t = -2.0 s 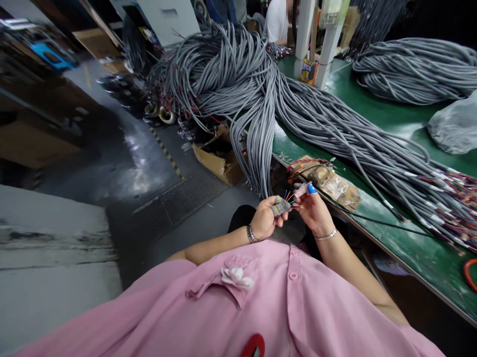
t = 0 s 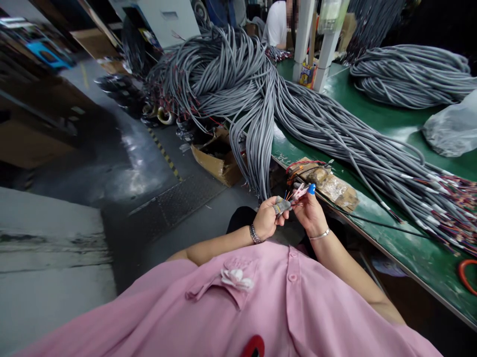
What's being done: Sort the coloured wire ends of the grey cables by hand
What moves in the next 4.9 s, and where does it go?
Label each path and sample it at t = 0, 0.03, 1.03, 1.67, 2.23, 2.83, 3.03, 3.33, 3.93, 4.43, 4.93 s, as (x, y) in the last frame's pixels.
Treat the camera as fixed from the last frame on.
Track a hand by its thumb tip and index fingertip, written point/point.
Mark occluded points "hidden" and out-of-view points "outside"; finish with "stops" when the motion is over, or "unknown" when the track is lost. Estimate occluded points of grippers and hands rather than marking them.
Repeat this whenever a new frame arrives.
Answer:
bunch of grey cables with coloured wire ends: (282, 203) (282, 203) (283, 204) (281, 205) (283, 203) (284, 204) (283, 205) (281, 206) (283, 213) stops
left hand: (288, 203)/(286, 208) (288, 203)/(286, 208) (289, 203)/(286, 207) (286, 205)/(284, 209) (289, 204)/(287, 207) (290, 204)/(288, 208) (289, 204)/(286, 209) (285, 207)/(283, 211) (292, 222)/(288, 222) (291, 210)/(292, 221) (292, 222)/(289, 232)
right hand: (310, 186)/(301, 191) (310, 186)/(301, 191) (309, 185)/(301, 190) (309, 188)/(300, 195) (308, 186)/(302, 192) (308, 186)/(302, 192) (312, 186)/(302, 192) (311, 190)/(299, 198) (288, 213)/(288, 214) (296, 212)/(294, 208) (287, 213)/(288, 214)

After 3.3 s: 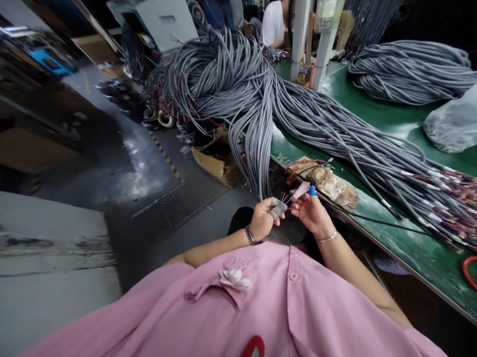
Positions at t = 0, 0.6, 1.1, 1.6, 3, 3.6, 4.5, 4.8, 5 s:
bunch of grey cables with coloured wire ends: (280, 205) (283, 212) (282, 212) (281, 215) (277, 209) stops
left hand: (285, 206)/(283, 210) (292, 221)/(289, 222) (290, 210)/(292, 220) (292, 221)/(290, 232) (283, 207)/(285, 220) (279, 207)/(281, 213) stops
right hand: (311, 189)/(299, 197) (288, 213)/(288, 213) (296, 211)/(294, 208) (287, 212)/(288, 214) (287, 203)/(289, 206) (301, 202)/(295, 205) (287, 210)/(288, 213) (286, 207)/(287, 209) (289, 207)/(291, 210)

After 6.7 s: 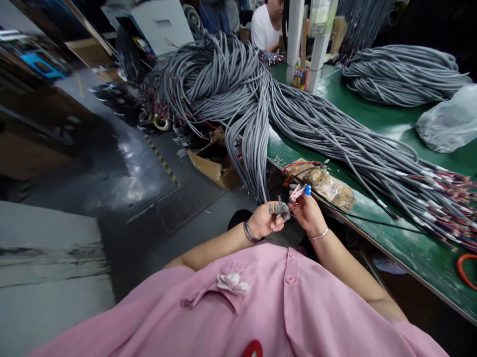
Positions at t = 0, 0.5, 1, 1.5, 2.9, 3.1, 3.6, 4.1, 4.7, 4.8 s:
bunch of grey cables with coloured wire ends: (280, 206) (280, 207) (280, 207) (280, 206) (277, 209) (276, 208) (277, 206) (276, 212) stops
left hand: (284, 209)/(286, 213) (284, 211)/(287, 215) (286, 209)/(287, 214) (285, 207)/(287, 211) (282, 209)/(283, 216) (281, 207)/(282, 213) (284, 204)/(284, 210) (283, 212)/(281, 219) (291, 220)/(286, 228) (287, 214)/(286, 221)
right hand: (307, 187)/(296, 191) (311, 187)/(298, 193) (307, 189)/(298, 193) (307, 188)/(297, 192) (309, 188)/(296, 195) (302, 190)/(296, 194) (304, 187)/(297, 191) (294, 203)/(288, 211) (285, 212)/(285, 215) (289, 212)/(287, 212)

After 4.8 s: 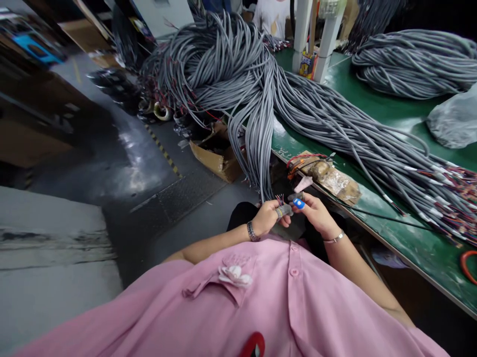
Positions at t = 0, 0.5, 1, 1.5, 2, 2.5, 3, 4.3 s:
bunch of grey cables with coloured wire ends: (282, 206) (281, 207) (281, 206) (278, 202) (281, 196) stops
left hand: (292, 207)/(290, 213) (292, 210)/(291, 214) (293, 210)/(291, 216) (284, 202)/(286, 207) (289, 197)/(289, 204) stops
right hand: (294, 204)/(292, 204) (296, 199)/(299, 202) (289, 202)/(290, 204) (291, 199)/(293, 202) (314, 181)/(301, 187) (309, 183)/(305, 191) (314, 180)/(300, 187) (310, 181)/(304, 184)

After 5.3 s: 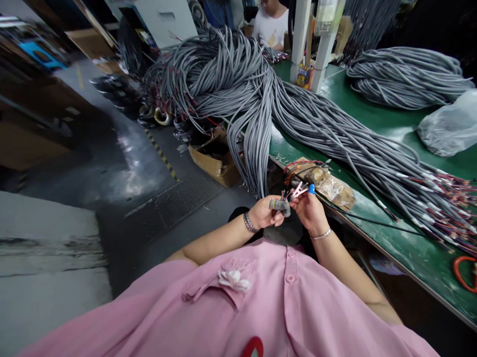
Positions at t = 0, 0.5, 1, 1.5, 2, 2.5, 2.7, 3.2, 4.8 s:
bunch of grey cables with coloured wire ends: (281, 202) (281, 202) (261, 203) (265, 215) hidden hidden hidden hidden hidden
bunch of grey cables with white labels and coloured wire ends: hidden hidden hidden hidden (339, 149) (342, 153) (346, 155) (359, 146) (324, 209)
left hand: (285, 205)/(288, 209) (285, 203)/(290, 207) (280, 222)/(280, 217) (277, 192)/(277, 190) (308, 150)/(313, 140) (312, 153)/(309, 144) (315, 157)/(313, 146) (324, 124)/(324, 122) (317, 221)/(327, 215)
right hand: (309, 186)/(299, 191) (308, 184)/(298, 189) (311, 197)/(301, 202) (347, 195)/(340, 198) (362, 178)/(356, 174) (366, 179)/(362, 182) (367, 178)/(363, 181) (378, 177)/(372, 181) (322, 216)/(313, 191)

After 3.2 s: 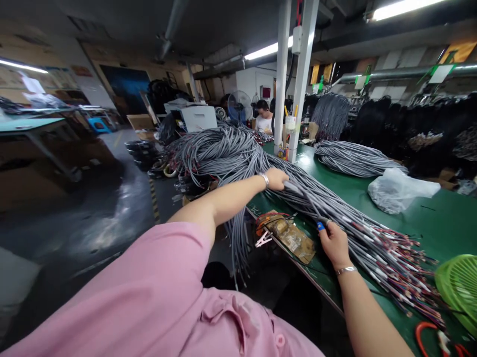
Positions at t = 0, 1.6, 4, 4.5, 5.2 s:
bunch of grey cables with white labels and coloured wire ends: (307, 201) (262, 247) hidden (232, 280) (232, 280)
small bunch of grey cables with coloured wire ends: hidden hidden (213, 259) (225, 263) (211, 227)
left hand: (282, 185)/(283, 183) (260, 262)/(269, 255) (213, 265)/(224, 255) (229, 259)/(245, 246) (226, 224)/(228, 224)
right hand: (321, 226)/(321, 230) (252, 250)/(252, 231) unknown

